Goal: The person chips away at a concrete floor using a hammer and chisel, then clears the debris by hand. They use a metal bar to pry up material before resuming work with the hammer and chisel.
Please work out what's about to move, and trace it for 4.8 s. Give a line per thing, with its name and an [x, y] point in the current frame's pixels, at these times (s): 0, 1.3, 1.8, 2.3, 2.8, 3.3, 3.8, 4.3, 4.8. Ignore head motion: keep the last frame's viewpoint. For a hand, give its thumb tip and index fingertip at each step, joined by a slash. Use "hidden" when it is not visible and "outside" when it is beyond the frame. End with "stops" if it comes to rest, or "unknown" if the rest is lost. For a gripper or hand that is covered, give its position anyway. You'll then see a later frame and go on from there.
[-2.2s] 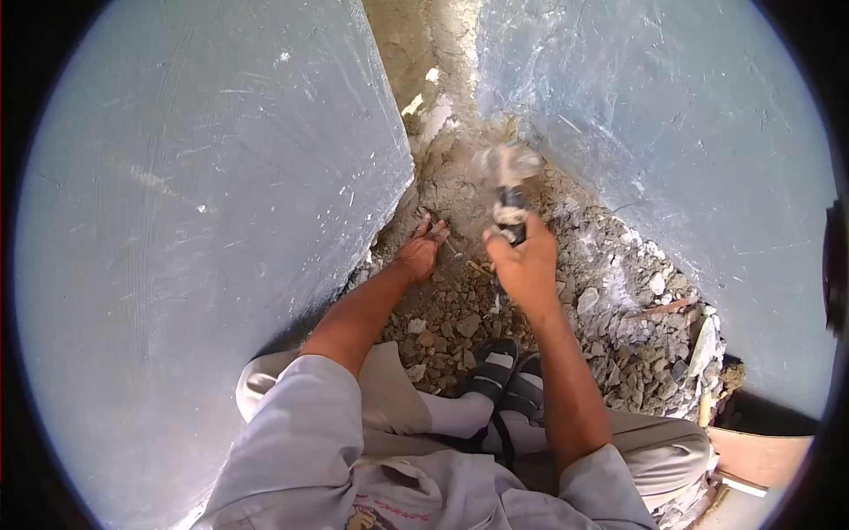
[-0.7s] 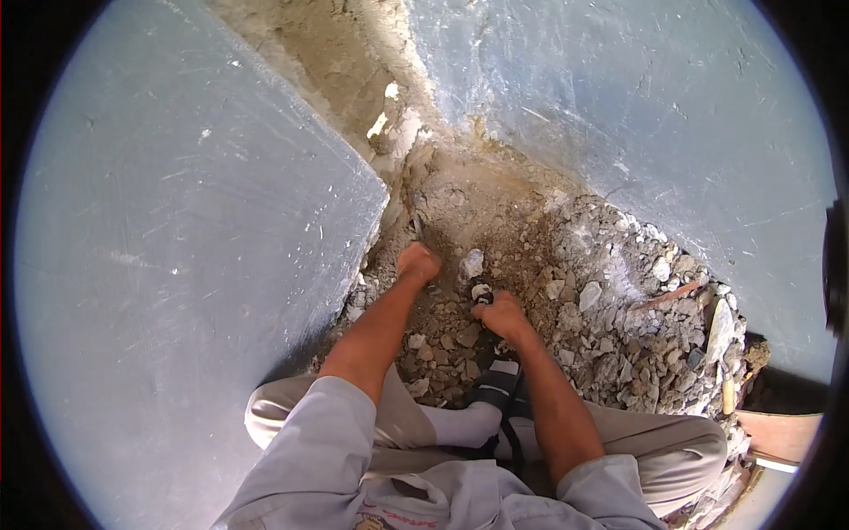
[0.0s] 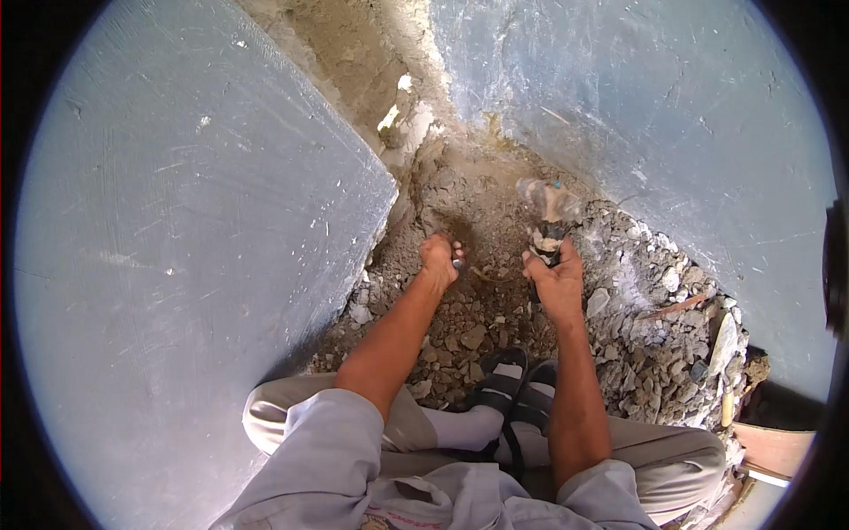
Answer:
hammer with black wrapped handle: [549, 229] [551, 241] [553, 264] [503, 227] [529, 230] [503, 223] [502, 214] [501, 216] [496, 234]
steel chisel: [454, 257] [433, 210] [431, 207] [459, 230] [442, 210] [445, 188] [448, 187] [450, 191] [445, 193]
left hand: [443, 236]/[450, 236] [422, 204]/[434, 196] [418, 199]/[428, 197] [449, 212]/[461, 215] [430, 198]/[440, 199] [434, 184]/[439, 182] [435, 183]/[444, 179] [433, 187]/[450, 180] [432, 190]/[450, 181]
right hand: [529, 253]/[536, 240] [498, 251]/[512, 235] [461, 251]/[471, 234] [480, 253]/[486, 239] [500, 253]/[511, 245] [478, 246]/[484, 235] [479, 238]/[487, 231] [479, 240]/[485, 233] [471, 250]/[476, 250]

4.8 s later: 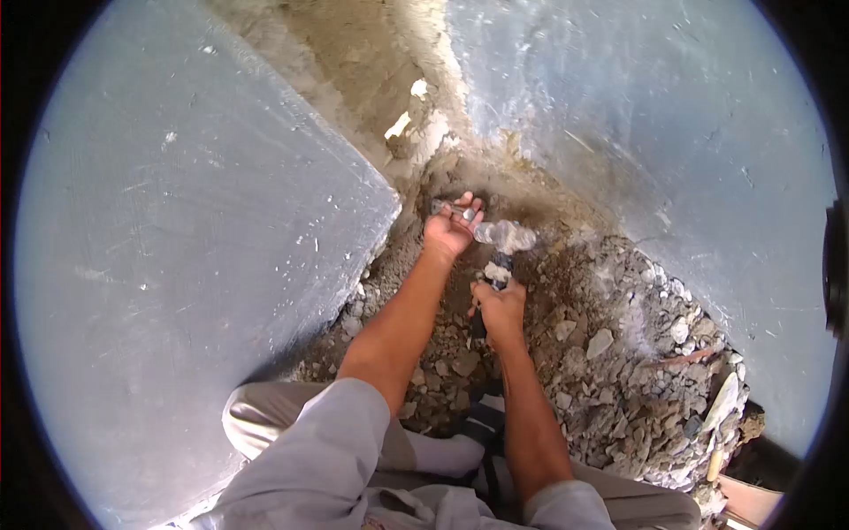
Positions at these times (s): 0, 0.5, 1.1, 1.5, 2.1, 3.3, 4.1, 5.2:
hammer with black wrapped handle: [500, 262] [519, 265] [514, 250] [508, 263] [548, 306] [670, 432] [669, 440] [648, 431]
steel chisel: [454, 209] [452, 209] [446, 207] [447, 207] [486, 273] [394, 312] [392, 330] [379, 328]
left hand: [441, 205]/[461, 197] [446, 214]/[459, 203] [442, 222]/[440, 215] [442, 211]/[449, 207] [483, 255]/[486, 257] [352, 332]/[365, 312] [359, 346]/[369, 315] [353, 337]/[361, 313]
right hand: [471, 278]/[477, 277] [492, 258]/[492, 260] [504, 261]/[503, 267] [493, 278]/[489, 280] [534, 307]/[532, 308] [672, 459]/[683, 435] [673, 456]/[683, 437] [656, 454]/[662, 428]

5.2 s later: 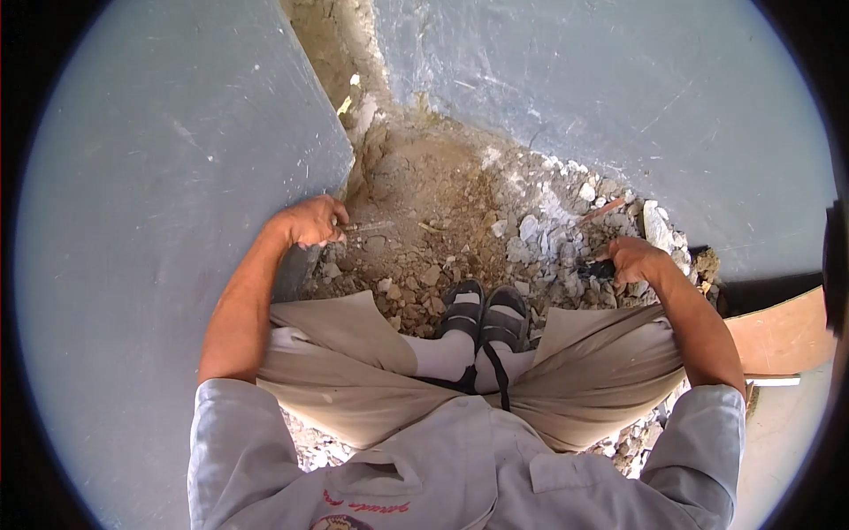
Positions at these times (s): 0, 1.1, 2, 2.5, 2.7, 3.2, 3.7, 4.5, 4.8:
hammer with black wrapped handle: [600, 269] [599, 265] [600, 265] [593, 263] [596, 257] [519, 185] [456, 183] [458, 157] [452, 181]
steel chisel: [358, 228] [360, 227] [359, 234] [381, 231] [386, 227] [415, 204] [397, 193] [396, 179] [395, 178]
left hand: [341, 236]/[342, 224] [342, 237]/[342, 225] [345, 243]/[341, 230] [366, 236]/[364, 244] [386, 227]/[382, 235] [412, 195]/[416, 194] [393, 190]/[400, 186] [392, 177]/[398, 172] [390, 174]/[396, 171]
right hand: [618, 283]/[611, 264] [611, 279]/[605, 252] [613, 279]/[614, 261] [608, 264]/[602, 248] [606, 263]/[602, 246] [517, 219]/[522, 209] [437, 202]/[446, 198] [439, 177]/[446, 171] [429, 189]/[433, 191]

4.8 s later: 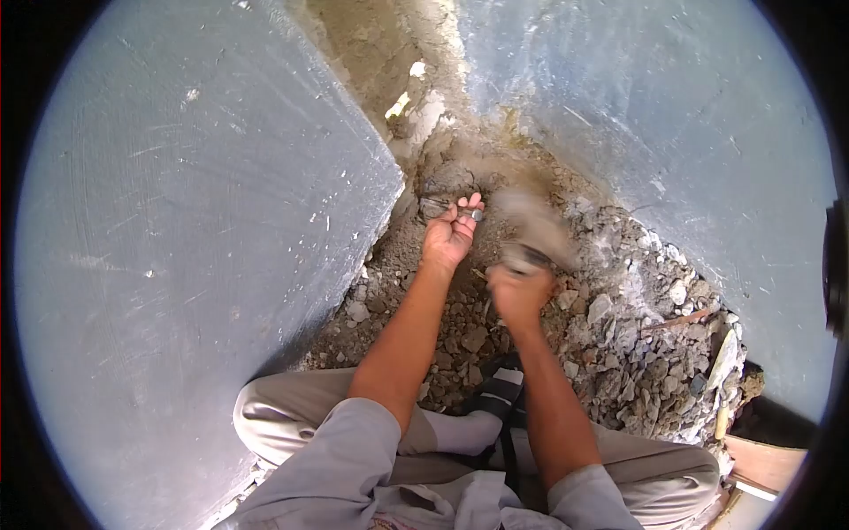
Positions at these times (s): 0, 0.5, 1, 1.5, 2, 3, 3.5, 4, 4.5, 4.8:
hammer with black wrapped handle: [531, 252] [566, 267] [624, 292] [620, 282] [535, 248] [624, 264] [635, 270] [628, 259] [596, 248] [488, 259]
steel chisel: [455, 209] [449, 212] [450, 207] [448, 206] [457, 255] [463, 206] [465, 204] [462, 204] [453, 202] [450, 209]
left hand: [450, 203]/[458, 200] [439, 201]/[449, 198] [440, 197]/[452, 198] [436, 195]/[450, 200] [460, 241]/[463, 242] [474, 199]/[479, 199] [473, 198]/[478, 199] [467, 198]/[472, 198] [450, 192]/[457, 193] [451, 206]/[459, 206]
right hand: [498, 255]/[503, 258] [511, 260]/[521, 251] [554, 241]/[566, 231] [551, 242]/[566, 232] [511, 271]/[518, 270] [577, 250]/[582, 248] [584, 243]/[588, 244] [581, 242]/[587, 239] [550, 247]/[557, 242] [479, 289]/[484, 287]

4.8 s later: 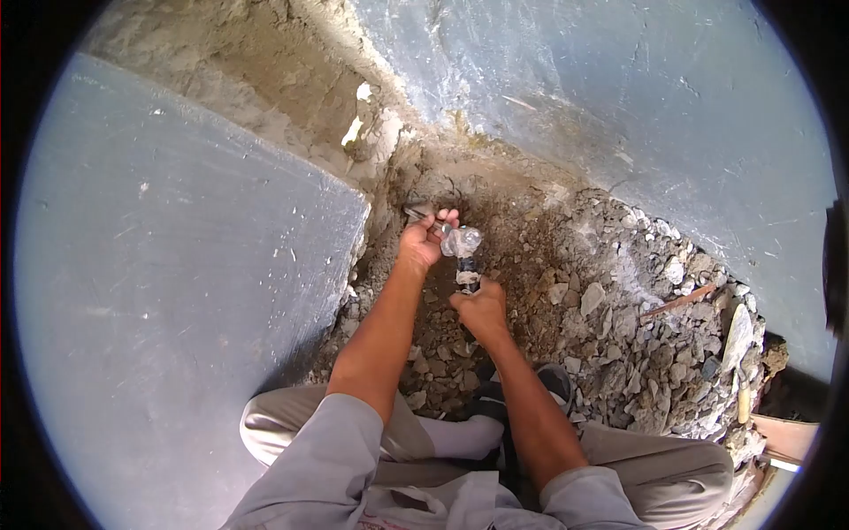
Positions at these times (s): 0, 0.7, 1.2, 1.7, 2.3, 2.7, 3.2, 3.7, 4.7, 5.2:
hammer with black wrapped handle: [466, 264] [517, 236] [514, 248] [548, 298] [461, 289] [536, 342] [526, 335] [555, 345] [579, 308] [624, 263]
steel chisel: [428, 219] [430, 240] [440, 249] [429, 245] [415, 245] [412, 244] [412, 242] [412, 242] [413, 242] [420, 225]
left hand: [429, 215]/[436, 215] [425, 233]/[434, 234] [447, 243]/[455, 244] [431, 233]/[439, 233] [413, 235]/[419, 235] [404, 236]/[412, 234] [403, 234]/[410, 232] [401, 233]/[409, 232] [406, 233]/[413, 231] [414, 219]/[421, 216]
right hand: [460, 295]/[466, 292] [493, 269]/[501, 263] [488, 281]/[496, 273] [498, 296]/[502, 291] [448, 316]/[453, 314] [467, 312]/[474, 304] [463, 301]/[474, 293] [466, 310]/[467, 295] [484, 289]/[500, 268] [539, 254]/[539, 248]

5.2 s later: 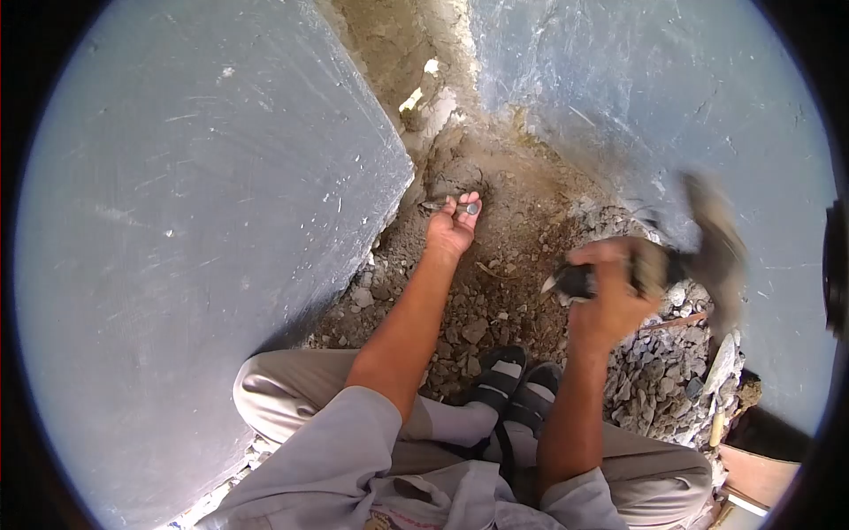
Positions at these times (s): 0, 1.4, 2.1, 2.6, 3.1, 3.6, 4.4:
hammer with black wrapped handle: [669, 266] [484, 257] [577, 236] [652, 240] [689, 298] [552, 242] [691, 271]
steel chisel: [451, 207] [442, 231] [484, 246] [468, 225] [469, 217] [472, 199] [472, 200]
left hand: [446, 200]/[454, 198] [437, 228]/[444, 225] [479, 233]/[484, 232] [484, 221]/[489, 220] [479, 213]/[485, 213] [487, 184]/[492, 184] [485, 191]/[492, 192]
right hand: [602, 247]/[602, 242] [468, 284]/[471, 283] [550, 255]/[555, 252] [616, 250]/[620, 243] [655, 286]/[663, 280] [529, 264]/[533, 257] [646, 249]/[652, 241]

